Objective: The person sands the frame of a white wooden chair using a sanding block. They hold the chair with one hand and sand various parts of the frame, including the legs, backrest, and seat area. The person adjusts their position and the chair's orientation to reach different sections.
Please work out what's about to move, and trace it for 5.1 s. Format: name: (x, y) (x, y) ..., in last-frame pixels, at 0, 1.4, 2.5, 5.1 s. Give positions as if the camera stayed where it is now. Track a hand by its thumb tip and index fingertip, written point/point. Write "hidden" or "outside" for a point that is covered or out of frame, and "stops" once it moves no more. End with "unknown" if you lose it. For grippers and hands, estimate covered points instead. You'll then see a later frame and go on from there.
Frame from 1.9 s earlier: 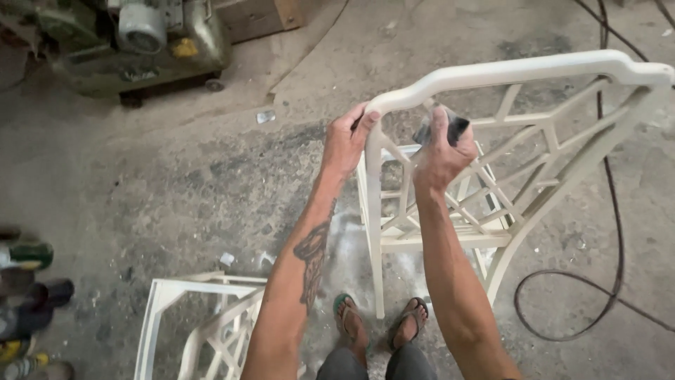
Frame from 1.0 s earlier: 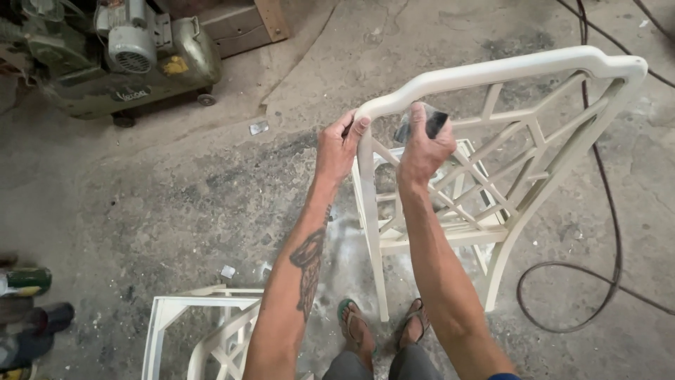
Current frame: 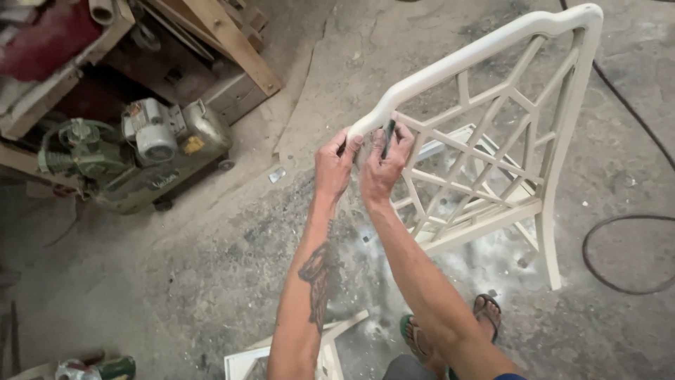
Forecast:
white wooden lattice-back chair: (475, 172) (480, 169) (473, 157) (439, 204)
dark sanding block: (388, 136) (406, 139) (492, 226) (545, 236)
left hand: (359, 135)/(357, 131) (358, 135)/(353, 131) (401, 86)/(377, 80) (367, 213)/(368, 216)
right hand: (380, 131)/(381, 124) (402, 138)/(399, 132) (492, 224)/(497, 218) (538, 248)/(554, 236)

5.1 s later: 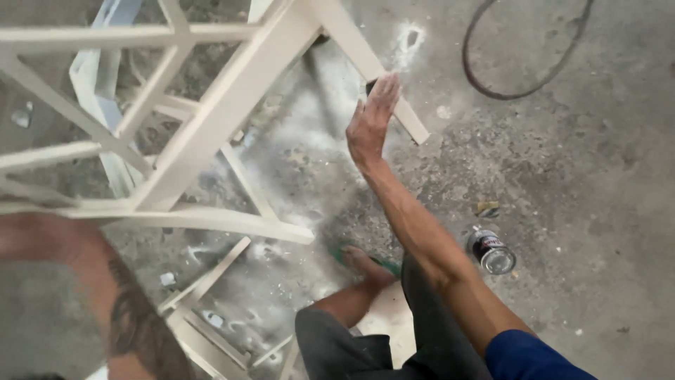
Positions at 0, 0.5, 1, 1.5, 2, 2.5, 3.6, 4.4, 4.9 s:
white wooden lattice-back chair: (195, 95) (199, 131) (215, 146) (239, 145) (242, 177) (230, 162) (221, 164) (234, 193) (231, 220)
dark sanding block: (373, 88) (378, 105) (389, 120) (416, 107) (418, 162) (314, 129) (319, 81) (376, 96) (352, 37)
left hand: (2, 199)/(5, 207) (66, 217)/(51, 212) (102, 205)/(81, 186) (147, 242)/(136, 227) (125, 277)/(134, 238) (112, 248)/(104, 213) (116, 254)/(137, 224) (139, 258)/(154, 237) (147, 273)/(155, 247)
right hand: (372, 111)/(385, 85) (378, 119)/(384, 101) (386, 125)/(395, 113) (410, 113)/(417, 94) (416, 167)/(421, 154) (322, 143)/(308, 129) (330, 93)/(321, 73) (361, 100)/(376, 89) (339, 39)/(360, 33)

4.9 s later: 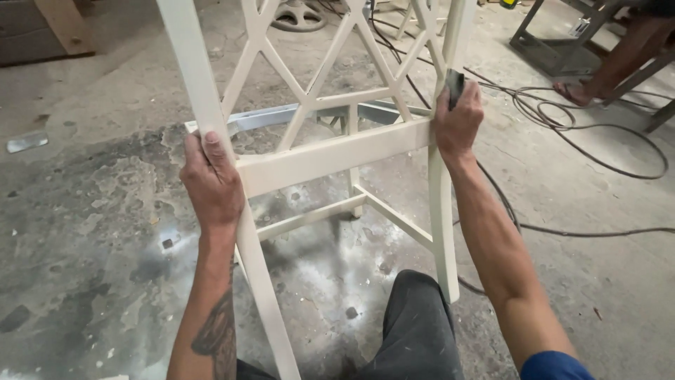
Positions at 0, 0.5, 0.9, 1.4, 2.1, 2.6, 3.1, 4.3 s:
white wooden lattice-back chair: (332, 135) (336, 138) (338, 144) (335, 152) (335, 142) (339, 139) (347, 131) (352, 139)
dark sanding block: (455, 88) (459, 87) (461, 97) (463, 105) (462, 100) (473, 67) (453, 109) (469, 39)
left hand: (206, 134)/(216, 141) (209, 140)/(216, 151) (208, 144)/(217, 152) (209, 148)/(219, 152) (214, 149)/(221, 157) (211, 151)/(220, 160) (208, 151)/(218, 167) (217, 159)/(223, 176)
right hand: (446, 87)/(460, 86) (453, 83)/(463, 81) (453, 96)/(469, 88) (452, 96)/(465, 102) (457, 91)/(462, 95) (469, 53)/(466, 61) (451, 104)/(455, 107) (447, 41)/(468, 51)

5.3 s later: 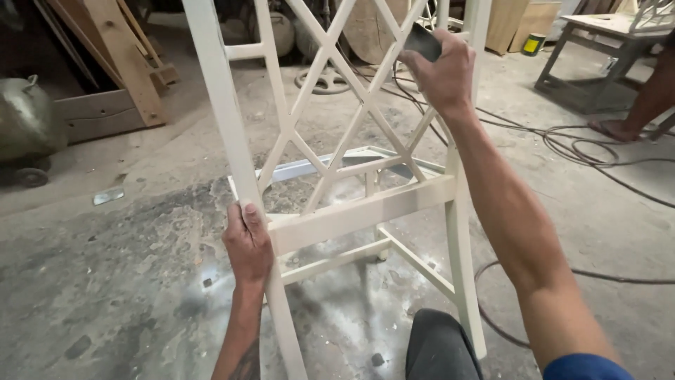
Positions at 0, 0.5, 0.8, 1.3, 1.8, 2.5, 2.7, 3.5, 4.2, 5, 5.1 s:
white wooden lattice-back chair: (353, 185) (347, 167) (350, 162) (348, 168) (344, 159) (340, 159) (344, 157) (360, 175) (361, 181) (357, 185) (355, 187)
dark sanding block: (423, 43) (422, 101) (393, 76) (384, 46) (392, 85) (376, 61) (389, 59) (386, 59) (455, 5) outside outside
left hand: (248, 206)/(252, 222) (238, 179)/(250, 194) (240, 176)/(253, 191) (241, 185)/(246, 204) (237, 183)/(249, 194) (240, 187)/(250, 201) (240, 188)/(250, 202) (262, 217)/(260, 225) (267, 221)/(262, 224) (271, 224)/(263, 224) (272, 224)/(263, 225)
right hand: (399, 55)/(415, 50) (423, 106)/(418, 93) (388, 71)/(392, 83) (388, 44)/(385, 59) (388, 75)/(389, 63) (384, 44)/(381, 39) (394, 40)/(391, 26) (395, 58)/(381, 19) outside outside outside

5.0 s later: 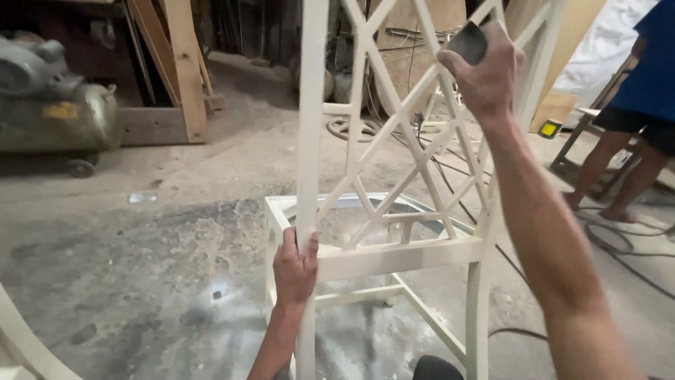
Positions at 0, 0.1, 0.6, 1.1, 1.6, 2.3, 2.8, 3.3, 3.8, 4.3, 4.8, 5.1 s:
white wooden lattice-back chair: (392, 216) (391, 217) (380, 221) (385, 215) (390, 201) (393, 201) (396, 220) (396, 205) (382, 193) stops
dark sanding block: (465, 45) (447, 41) (424, 33) (431, 31) (429, 3) (504, 93) (529, 189) (493, 224) (471, 237) (476, 232) stops
left hand: (315, 235)/(305, 236) (315, 236)/(305, 236) (316, 237)/(304, 240) (317, 234)/(304, 231) (317, 236)/(305, 238) (304, 230)/(299, 226) (302, 226)/(296, 217) (313, 204)/(288, 183) (306, 227)/(284, 210) (311, 351)/(288, 328) (312, 250)/(290, 230) (305, 188)/(293, 190)
right hand: (442, 51)/(471, 27) (429, 55)/(451, 32) (421, 43)/(425, 27) (429, 39)/(437, 17) (410, 4)/outside (505, 90)/(514, 91) (530, 196)/(521, 194) (498, 228)/(495, 225) (481, 243)/(468, 248) (481, 235)/(479, 234) stops

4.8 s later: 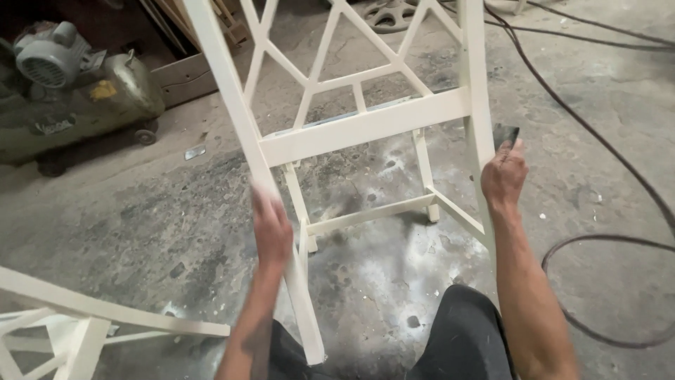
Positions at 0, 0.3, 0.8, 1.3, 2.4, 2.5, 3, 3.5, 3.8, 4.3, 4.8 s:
white wooden lattice-back chair: (364, 116) (361, 116) (355, 124) (346, 126) (336, 134) (334, 137) (355, 138) (373, 143) (372, 148) stops
dark sanding block: (506, 137) (508, 138) (433, 59) (401, 62) (382, 80) (362, 92) (424, 104) (432, 114) (433, 116) stops
left hand: (274, 200)/(249, 182) (255, 132)/(249, 135) (253, 137)/(249, 138) (252, 137)/(244, 134) (252, 141)/(239, 133) (251, 141)/(240, 134) (262, 150)/(245, 146) (324, 133)/(312, 138) (322, 136)/(316, 142) (322, 132)/(317, 132) (315, 149)/(306, 156)
right hand: (510, 140)/(513, 138) (513, 138)/(514, 135) (439, 60)/(437, 51) (396, 66)/(399, 62) (380, 90)/(376, 65) (365, 99)/(359, 73) (423, 104)/(427, 104) (433, 121)/(435, 120) (434, 123)/(436, 121) (433, 126)/(436, 125) (434, 127)/(437, 126)

